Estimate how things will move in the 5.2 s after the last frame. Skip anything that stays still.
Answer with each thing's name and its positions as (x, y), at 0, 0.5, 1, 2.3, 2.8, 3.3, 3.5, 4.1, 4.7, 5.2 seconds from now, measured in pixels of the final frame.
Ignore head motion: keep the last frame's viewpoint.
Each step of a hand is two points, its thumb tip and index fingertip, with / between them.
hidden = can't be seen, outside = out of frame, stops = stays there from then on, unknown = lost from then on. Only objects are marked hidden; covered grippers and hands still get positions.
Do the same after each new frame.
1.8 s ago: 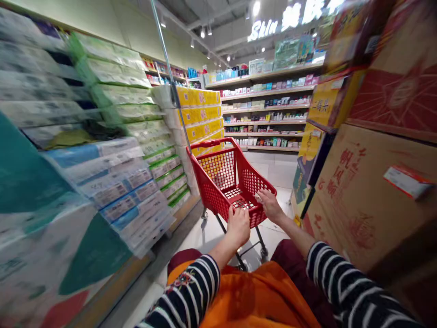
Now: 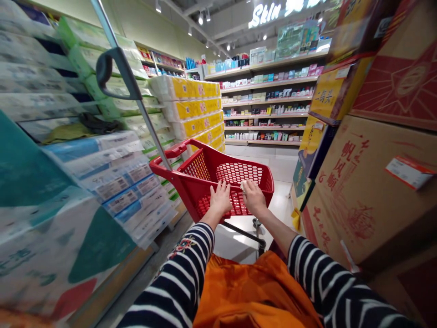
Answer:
small white cleaning cloth: (244, 186) (249, 183) (257, 181) (240, 184) (243, 184) (213, 179) (218, 185) (191, 179) (193, 176) (216, 183)
left hand: (230, 202)/(230, 184) (214, 199)/(213, 182) (214, 200)/(214, 183) (205, 200)/(204, 182) (205, 201)/(205, 182) (216, 194)/(221, 179) (221, 191)/(220, 178) (185, 180)/(189, 172) (191, 180)/(192, 172) (213, 185)/(216, 179)
right hand: (246, 192)/(243, 182) (250, 189)/(249, 180) (259, 184)/(258, 176) (242, 187)/(241, 180) (245, 188)/(245, 180) (219, 191)/(215, 177) (225, 191)/(220, 176) (236, 198)/(232, 185) (239, 199)/(231, 186) (241, 200)/(234, 186)

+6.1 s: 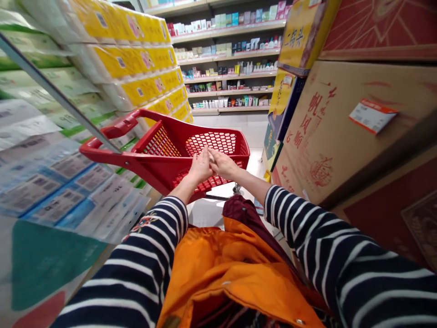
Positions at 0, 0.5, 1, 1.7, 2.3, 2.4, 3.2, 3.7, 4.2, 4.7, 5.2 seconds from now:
red shopping cart: (181, 157) (181, 158) (182, 159) (183, 160) (186, 159) (187, 160) (188, 159) (183, 157) (182, 153) (187, 149) (183, 150)
small white cleaning cloth: (211, 157) (236, 156) (231, 155) (229, 153) (227, 153) (223, 152) (206, 154) (229, 152) (240, 152) (241, 149) (228, 149)
left hand: (213, 167)/(208, 145) (200, 170)/(192, 154) (198, 172)/(191, 154) (186, 176)/(183, 157) (173, 173)/(167, 155) (173, 174)/(168, 155) (176, 176)/(170, 157) (176, 174)/(171, 155) (181, 173)/(172, 153) (183, 170)/(176, 151) (184, 169)/(175, 151)
right hand: (210, 163)/(206, 149) (237, 159)/(234, 152) (233, 162)/(230, 152) (231, 160)/(229, 150) (228, 157)/(228, 149) (223, 157)/(224, 149) (209, 160)/(205, 152) (232, 155)/(228, 148) (244, 154)/(238, 148) (244, 153)/(240, 145) (230, 153)/(228, 145)

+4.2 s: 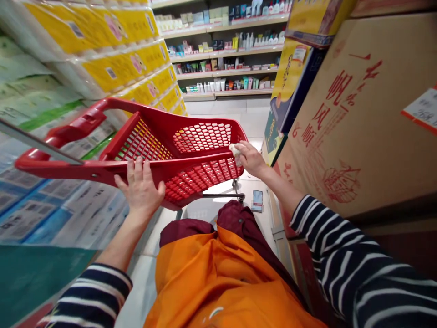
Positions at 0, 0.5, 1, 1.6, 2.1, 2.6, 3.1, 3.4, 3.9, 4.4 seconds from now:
red shopping cart: (163, 157) (170, 151) (164, 153) (174, 165) (167, 166) (165, 166) (170, 164) (169, 162) (171, 160) (171, 158)
small white cleaning cloth: (236, 152) (237, 148) (221, 148) (185, 158) (136, 160) (155, 160) (188, 156) (190, 158) (216, 153) (232, 149)
left hand: (163, 181)/(149, 158) (166, 178)/(153, 156) (167, 176)/(153, 155) (133, 186)/(129, 160) (105, 187)/(103, 159) (88, 184)/(88, 156) (141, 182)/(144, 161) (161, 180)/(160, 159) (175, 180)/(173, 159) (178, 181)/(174, 160)
right hand: (240, 154)/(233, 146) (241, 153)/(236, 143) (224, 153)/(221, 143) (189, 160)/(184, 152) (147, 163)/(139, 155) (161, 166)/(151, 157) (192, 162)/(187, 154) (198, 163)/(191, 152) (218, 158)/(217, 147) (234, 156)/(234, 146)

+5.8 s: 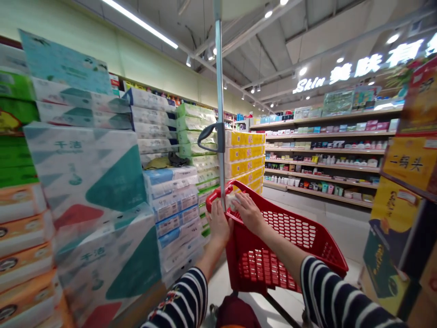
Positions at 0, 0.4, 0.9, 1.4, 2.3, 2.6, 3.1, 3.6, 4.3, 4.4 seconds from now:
red shopping cart: (273, 241) (264, 240) (270, 236) stops
small white cleaning cloth: (232, 200) (218, 164) (220, 186) (219, 205) (226, 223) (233, 254) (241, 251) (235, 228) (244, 237) (249, 249)
left hand: (229, 219)/(221, 201) (225, 222)/(222, 207) (221, 217)/(212, 199) (220, 221)/(211, 204) (225, 251)/(218, 232) (226, 257)/(222, 236) (241, 248)/(249, 249) (231, 252)/(230, 249) (237, 258)/(232, 238) (240, 263)/(237, 242)
right hand: (238, 209)/(231, 202) (223, 170)/(215, 167) (223, 196)/(216, 193) (223, 212)/(216, 208) (230, 234)/(222, 230) (234, 257)/(229, 254) (240, 264)/(237, 246) (237, 240)/(231, 235) (247, 247)/(239, 239) (248, 262)/(241, 254)

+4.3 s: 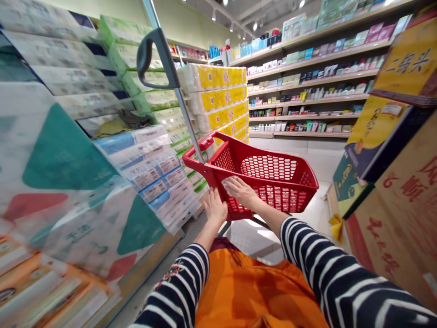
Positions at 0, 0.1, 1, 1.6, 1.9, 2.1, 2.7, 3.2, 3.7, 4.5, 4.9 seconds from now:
small white cleaning cloth: (227, 185) (234, 193) (232, 186) (239, 197) (242, 197) (240, 199) (255, 184) (268, 187) (283, 192) (269, 183) (268, 185)
left hand: (223, 203)/(217, 188) (226, 205)/(222, 190) (226, 192)/(227, 193) (239, 204)/(235, 193) (246, 202)/(244, 199) (248, 203)/(248, 203) (244, 205)/(243, 192) (249, 207)/(248, 190) (257, 211)/(257, 195) (254, 207)/(254, 189) (252, 211)/(248, 194)
right hand: (231, 192)/(223, 187) (234, 203)/(228, 199) (238, 189)/(227, 183) (242, 201)/(237, 191) (247, 199)/(241, 192) (246, 209)/(240, 195) (258, 193)/(248, 187) (271, 194)/(263, 188) (291, 198)/(282, 192) (274, 189)/(265, 184) (271, 194)/(261, 189)

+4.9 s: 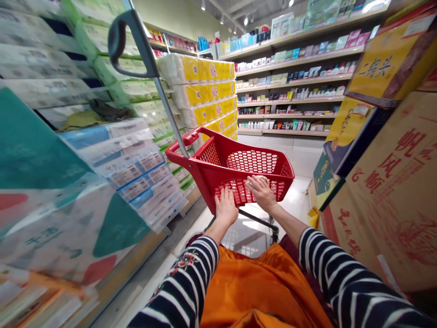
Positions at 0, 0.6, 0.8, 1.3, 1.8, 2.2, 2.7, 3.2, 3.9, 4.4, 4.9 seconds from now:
small white cleaning cloth: (251, 181) (237, 189) (223, 176) (208, 185) (206, 169) (205, 188) (200, 189) (208, 178) (232, 177) (249, 170) (246, 173)
left hand: (234, 206)/(232, 190) (222, 204)/(220, 187) (215, 201)/(212, 185) (216, 186)/(215, 183) (201, 193)/(200, 181) (195, 196)/(192, 182) (190, 197)/(186, 181) (202, 196)/(199, 179) (225, 197)/(224, 179) (212, 178)/(215, 163) (212, 182)/(216, 170)
right hand: (253, 189)/(244, 184) (235, 199)/(227, 198) (224, 185)/(215, 182) (214, 189)/(204, 184) (213, 176)/(202, 172) (210, 191)/(201, 188) (202, 193)/(196, 191) (213, 184)/(206, 181) (235, 186)/(228, 180) (253, 174)/(247, 166) (254, 184)/(245, 171)

